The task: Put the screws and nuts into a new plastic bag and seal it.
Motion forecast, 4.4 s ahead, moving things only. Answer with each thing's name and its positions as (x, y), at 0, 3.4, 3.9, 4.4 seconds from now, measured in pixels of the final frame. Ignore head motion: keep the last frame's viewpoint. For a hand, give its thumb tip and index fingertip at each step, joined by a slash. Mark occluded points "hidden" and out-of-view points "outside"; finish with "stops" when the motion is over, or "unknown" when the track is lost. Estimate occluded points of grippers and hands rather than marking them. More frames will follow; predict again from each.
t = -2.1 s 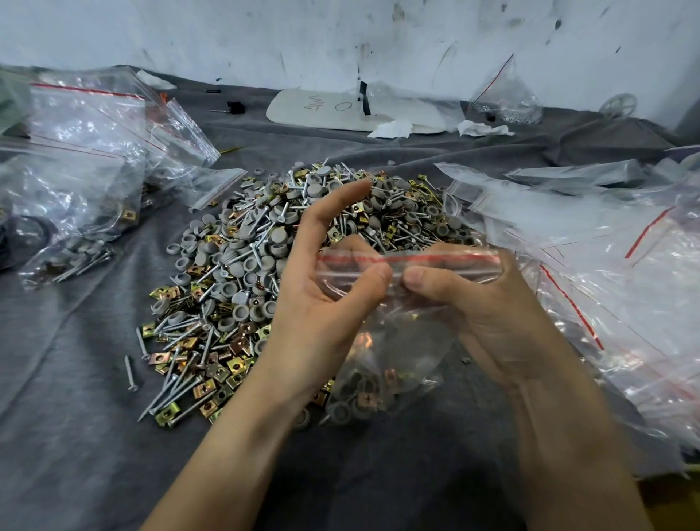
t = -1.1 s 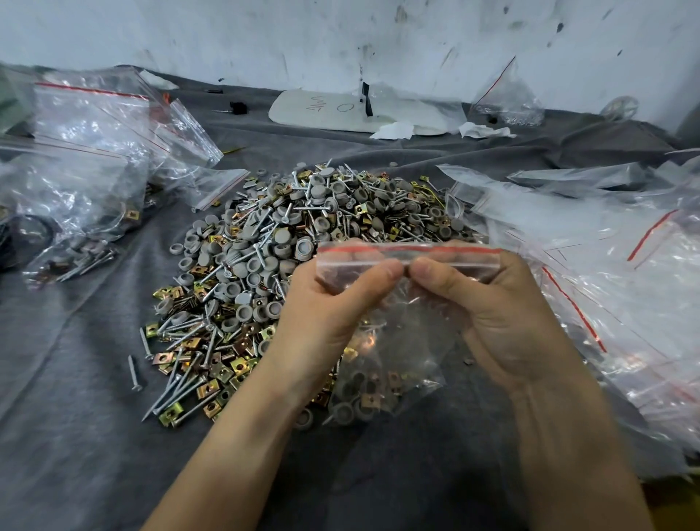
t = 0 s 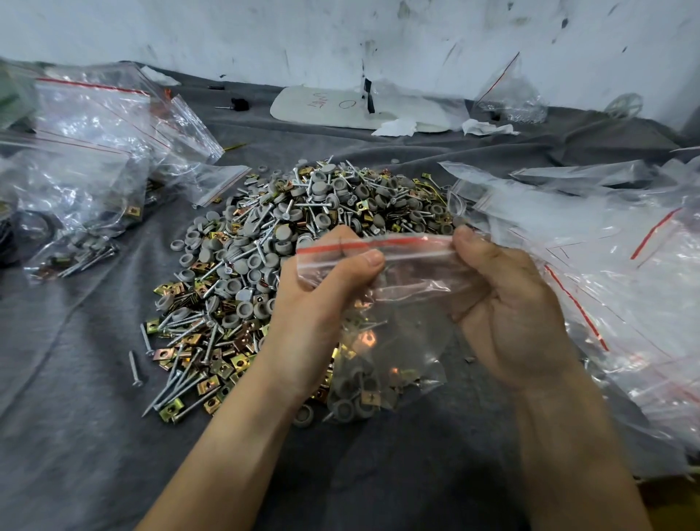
clear zip bag with screws, nuts and caps: (385, 326) hidden (104, 187) (104, 187)
clear zip bag with red strip: hidden hidden (458, 279) (445, 300)

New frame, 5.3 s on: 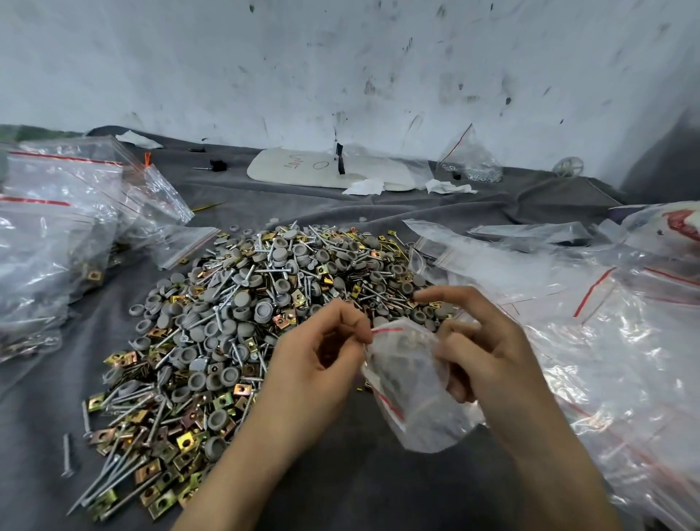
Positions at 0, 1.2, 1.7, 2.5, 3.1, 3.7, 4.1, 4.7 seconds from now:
clear zip bag with red strip: (416, 385) (354, 394) (321, 478) (375, 474) (395, 444) (327, 498) (358, 489) (412, 418)
left hand: (367, 344)/(377, 346) (274, 308)/(277, 331) (338, 391)/(317, 421) (327, 393)/(328, 409) (330, 363)/(328, 390) (322, 382)/(311, 417) (332, 381)/(334, 404) (366, 370)/(370, 377)
right hand: (426, 346)/(410, 304) (394, 378)/(401, 391) (366, 347)/(365, 328) (352, 360)/(354, 340) (410, 312)/(412, 306) (378, 450)/(395, 421) (401, 407)/(404, 407) (397, 321)/(386, 310)

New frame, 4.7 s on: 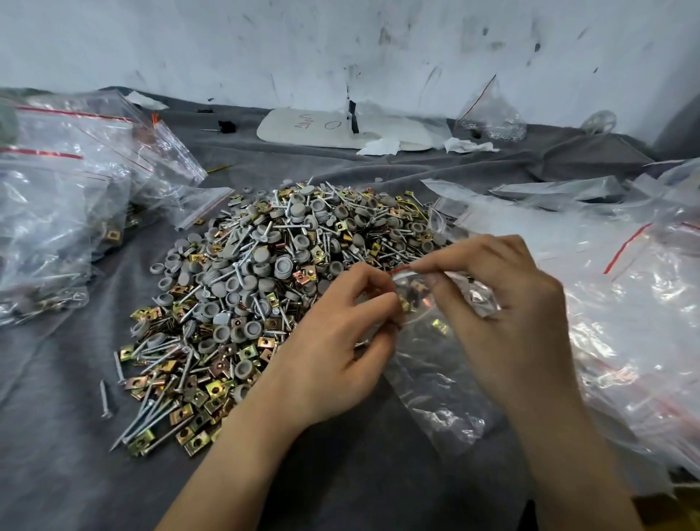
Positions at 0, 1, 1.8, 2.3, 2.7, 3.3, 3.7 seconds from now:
clear zip bag with red strip: (437, 367) (401, 299) (395, 320) (342, 316) (339, 309) (396, 354) (414, 353)
silver screw: hidden (467, 453) (391, 432) (330, 415) (329, 398) (345, 417) (363, 419)
silver screw: hidden hidden hidden hidden hidden (461, 245) (447, 279)
left hand: (391, 321)/(394, 328) (349, 284)/(356, 285) (329, 252)/(338, 267) (292, 252)/(301, 245) (288, 248)/(301, 243) (376, 299)/(389, 307) (392, 305)/(405, 309)
right hand: (425, 269)/(413, 258) (448, 435)/(465, 444) (487, 220)/(478, 220) (386, 315)/(385, 317) (372, 355)/(367, 349) (472, 256)/(483, 252) (447, 267)/(444, 260)

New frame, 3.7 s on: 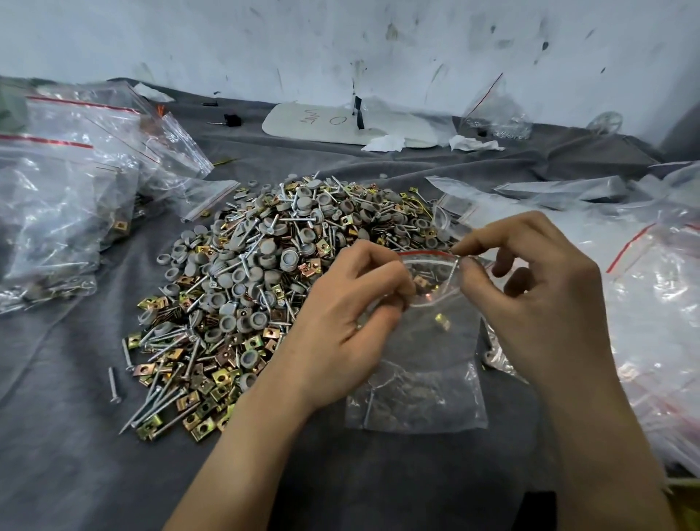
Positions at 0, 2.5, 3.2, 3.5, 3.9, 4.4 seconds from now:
clear zip bag with red strip: (418, 345) hidden (347, 287) (340, 290) (349, 296) (368, 228)

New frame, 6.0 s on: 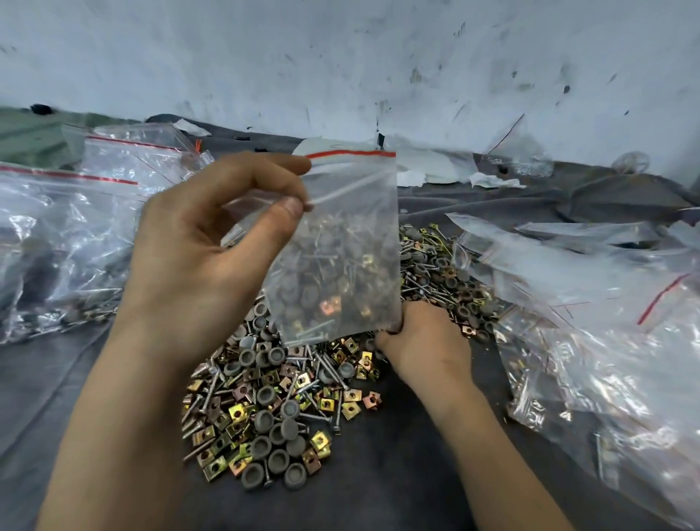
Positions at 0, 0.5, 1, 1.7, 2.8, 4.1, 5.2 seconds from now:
clear zip bag with red strip: (334, 247) (350, 242) (422, 303) (340, 267) (397, 297) (366, 279) (398, 295)
left hand: (299, 203)/(309, 200) (305, 206)/(315, 203) (412, 274)/(425, 279) (322, 210)/(335, 207) (399, 258)/(406, 264) (347, 232)/(357, 234) (403, 259)/(417, 262)
right hand: (374, 324)/(390, 325) (394, 304)/(401, 308) (450, 202)/(439, 188) (368, 343)/(373, 347) (484, 190)/(481, 150) (449, 297)/(435, 290) (482, 204)/(479, 193)

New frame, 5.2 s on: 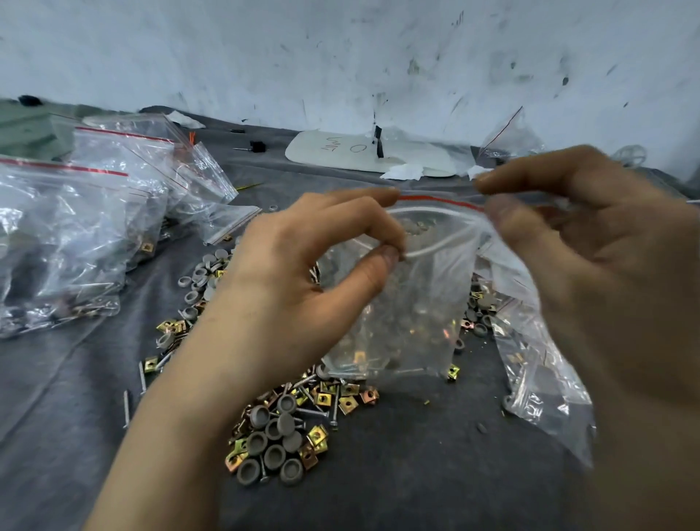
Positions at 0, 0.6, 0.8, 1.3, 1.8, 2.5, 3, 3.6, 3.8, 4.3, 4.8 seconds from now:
clear zip bag with red strip: (396, 287) (353, 260) (352, 260) (355, 260) (370, 272) (400, 289) (360, 268) (380, 288) (375, 285) (325, 247) (326, 248)
left hand: (401, 250)/(415, 252) (327, 209)/(343, 208) (327, 209)/(343, 208) (330, 209)/(348, 206) (355, 227)/(368, 232) (404, 253)/(417, 258) (340, 220)/(353, 218) (382, 246)/(391, 250) (376, 241)/(393, 246) (303, 193)/(319, 198) (302, 198)/(320, 196)
right hand: (483, 192)/(479, 181) (425, 344)/(428, 329) (426, 333)/(427, 326) (431, 334)/(427, 327) (462, 284)/(468, 270) (492, 229)/(495, 216) (444, 334)/(450, 332) (448, 188)/(445, 177) (430, 202)/(420, 190) (359, 363)/(362, 363) (358, 365)/(360, 363)

